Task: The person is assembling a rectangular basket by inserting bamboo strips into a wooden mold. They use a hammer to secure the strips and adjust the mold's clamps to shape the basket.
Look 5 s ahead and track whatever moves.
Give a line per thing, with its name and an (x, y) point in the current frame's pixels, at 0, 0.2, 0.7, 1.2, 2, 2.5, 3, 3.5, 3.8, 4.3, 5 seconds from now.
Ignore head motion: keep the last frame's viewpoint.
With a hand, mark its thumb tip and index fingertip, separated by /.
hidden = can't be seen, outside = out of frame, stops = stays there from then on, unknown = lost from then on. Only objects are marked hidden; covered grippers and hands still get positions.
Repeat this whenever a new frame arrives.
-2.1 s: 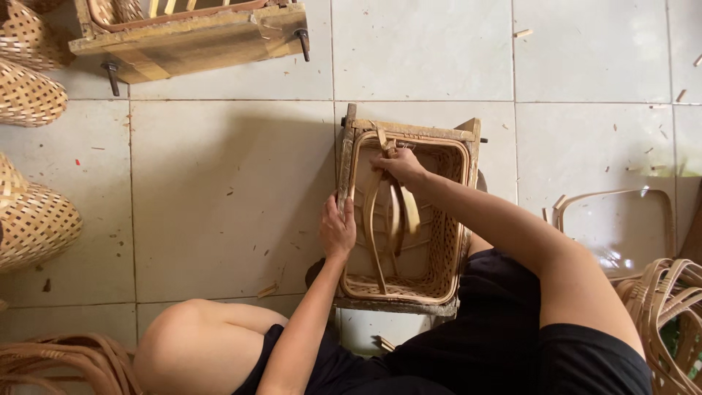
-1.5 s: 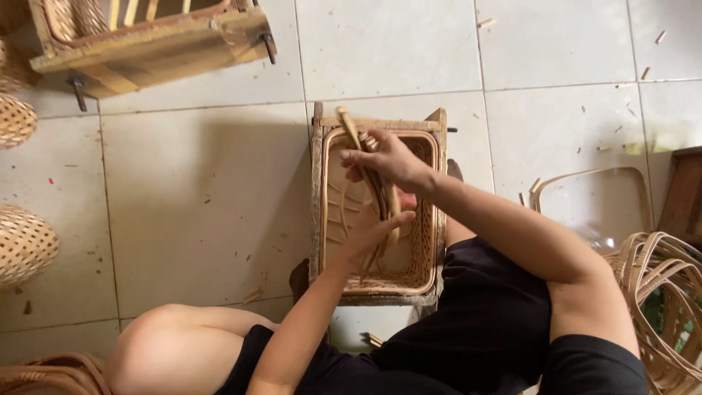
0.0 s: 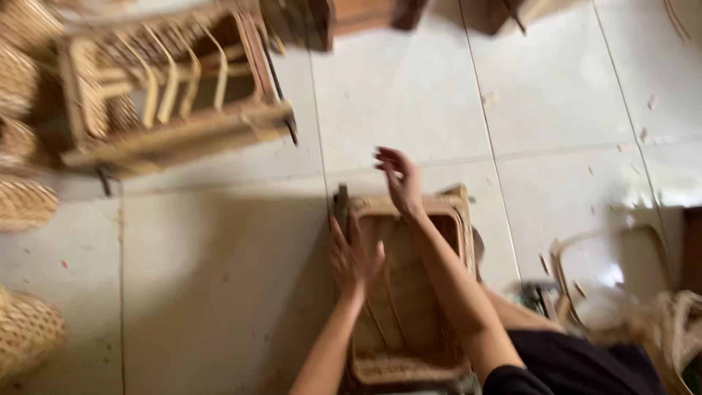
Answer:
pair of long bamboo strips: (384, 313) (384, 313) (384, 313) (379, 282) (434, 252) (502, 257) (576, 261) stops
bunch of short bamboo strips: (410, 299) (410, 299) (410, 299) (410, 299) (410, 299) (410, 299) (410, 299) (419, 290) (414, 286) (418, 279) (408, 280)
left hand: (380, 244)/(349, 212) (375, 246)/(354, 215) (364, 267)/(354, 236) (362, 266)/(352, 237) (362, 264)/(354, 236) (360, 266)/(351, 236) (364, 262)/(354, 234) stops
right hand: (385, 165)/(379, 155) (399, 242)/(412, 225) (391, 234)/(395, 208) (364, 235)/(369, 226) (439, 229)/(430, 204) (495, 223)/(491, 205) (383, 295)/(386, 294) (386, 300)/(386, 295) (386, 277)/(380, 271) (391, 278)/(383, 266) (391, 280)/(397, 273)

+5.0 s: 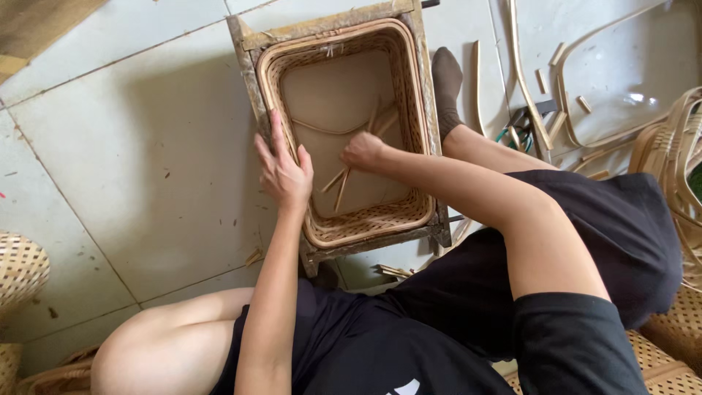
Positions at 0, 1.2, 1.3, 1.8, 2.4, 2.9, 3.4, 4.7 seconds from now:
wooden mold with woven basket: (342, 134) (342, 134) (342, 134) (342, 134) (342, 134) (342, 134) (342, 134) (385, 137)
bunch of short bamboo strips: (355, 154) (507, 61) (510, 66) (507, 74) (504, 81) stops
rectangular bamboo hoop: hidden (342, 135) (342, 135) (342, 135) (342, 135) (342, 132) (343, 133) (641, 38)
left hand: (302, 148)/(274, 114) (337, 182)/(333, 168) (342, 185)/(336, 176) (444, 232)/(406, 238) (366, 206)/(361, 189) (418, 195)/(397, 215) (430, 202)/(407, 197) (420, 236)/(413, 217)
right hand: (354, 159)/(360, 152) (507, 73)/(521, 68) (513, 82)/(523, 79) (453, 91)/(458, 91) (398, 150)/(414, 145) (398, 150)/(414, 148) (386, 162)/(405, 154) (583, 129)/(584, 122)

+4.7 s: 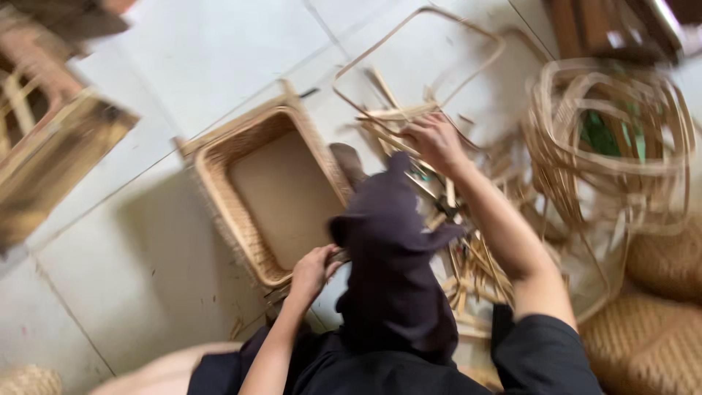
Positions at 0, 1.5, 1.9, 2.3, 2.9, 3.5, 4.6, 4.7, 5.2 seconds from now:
wooden mold with woven basket: (272, 195) (266, 237) (253, 226) (258, 228) (258, 226) (254, 235) (256, 235) stops
rectangular bamboo hoop: (417, 68) (422, 105) stops
dark metal socket wrench: hidden (356, 142) (307, 91) (294, 112) (294, 106) (299, 115) (300, 112) (304, 115) (298, 107)
left hand: (339, 264)/(332, 250) (157, 176)/(153, 185) (158, 175)/(164, 181) (160, 179)/(164, 189) (159, 179)/(154, 193) (160, 177)/(148, 194) (161, 178)/(148, 193) (163, 178)/(149, 194) (161, 177)/(160, 195)
right hand: (405, 139)/(403, 134) (351, 151)/(360, 152) (293, 99)/(295, 94) (284, 134)/(289, 128) (278, 106)/(275, 105) (276, 126)/(275, 125) (277, 108)/(274, 107) (277, 120)/(279, 120) (266, 116)/(270, 112)

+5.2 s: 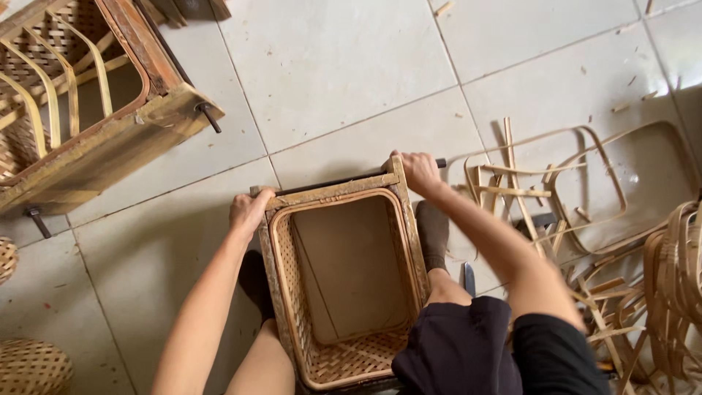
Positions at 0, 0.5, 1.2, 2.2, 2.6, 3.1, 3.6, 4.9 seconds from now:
right hand: (388, 165)/(393, 160) (400, 166)/(393, 158) (389, 187)/(385, 180) (397, 165)/(399, 162) (384, 185)/(384, 182) (389, 183)/(389, 173) (400, 184)/(402, 171) (417, 160)/(404, 158)

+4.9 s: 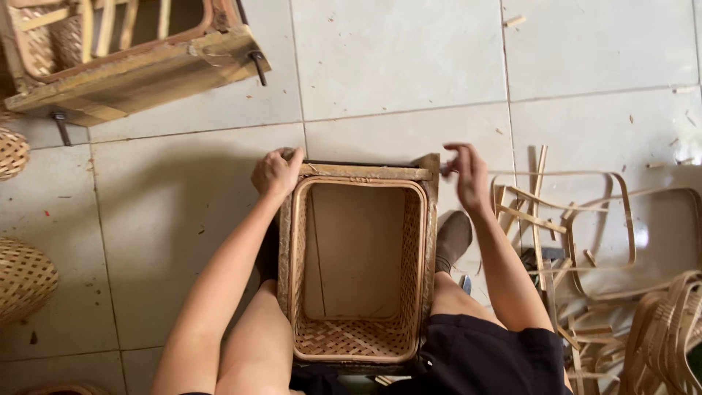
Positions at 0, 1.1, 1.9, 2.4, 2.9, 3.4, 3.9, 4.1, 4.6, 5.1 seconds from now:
wooden mold with woven basket: (358, 266) (353, 257) (348, 249) (350, 246) (344, 248) (347, 249) (350, 243) (351, 246) (350, 258) (361, 256)
dark metal socket wrench: (463, 169) (465, 166) (480, 160) (481, 157) (481, 163) (481, 163) (478, 156) (479, 162) (417, 149) (414, 149)
left hand: (298, 150)/(290, 163) (304, 148)/(290, 143) (304, 146)/(289, 141) (308, 143)/(291, 137) (303, 144)/(288, 140) (304, 142)/(291, 141) (304, 140)/(291, 138) (303, 142)/(292, 142) (303, 142)/(285, 155) (304, 141)/(294, 145)
right hand: (456, 149)/(442, 145) (449, 150)/(447, 141) (452, 146)/(452, 133) (457, 145)/(455, 133) (459, 147)/(461, 131) (452, 152)/(454, 139) (454, 145)/(453, 138) (464, 155)/(452, 145) (391, 150)/(375, 138) (390, 148)/(378, 140)

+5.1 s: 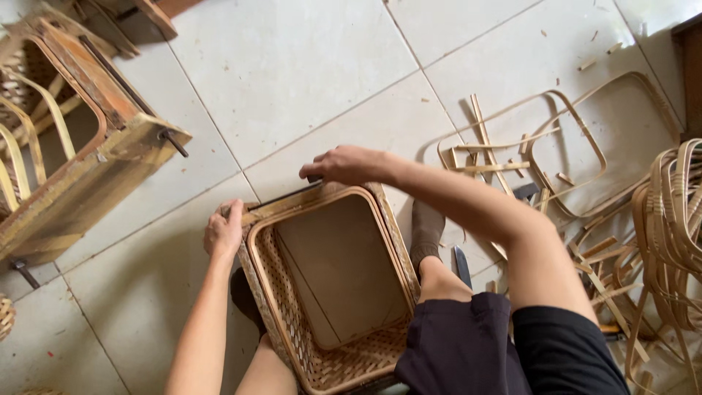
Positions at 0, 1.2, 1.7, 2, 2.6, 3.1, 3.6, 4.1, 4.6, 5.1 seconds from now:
wooden mold with woven basket: (331, 285) (327, 270) (300, 168) (300, 168) (288, 161) (292, 160) (298, 162) (296, 159) (295, 161) (288, 169)
dark metal socket wrench: (329, 172) (389, 204) (421, 163) (433, 221) (417, 226) (431, 236) (435, 234) (438, 239) (440, 238) (430, 238)
left hand: (236, 202)/(233, 207) (276, 289)/(245, 269) (275, 273)/(260, 249) (286, 277)/(277, 284) (279, 284)/(276, 287) (282, 282)/(276, 288) (286, 282)/(273, 280) (285, 282)/(270, 278) stops
right hand: (307, 181)/(292, 178) (378, 224)/(382, 180) (408, 166)/(411, 160) (421, 214)/(411, 209) (404, 242)/(403, 232) (416, 254)/(411, 237) (417, 233)/(412, 222) (418, 235)/(410, 222) (423, 230)/(411, 226) (420, 237)/(412, 230)

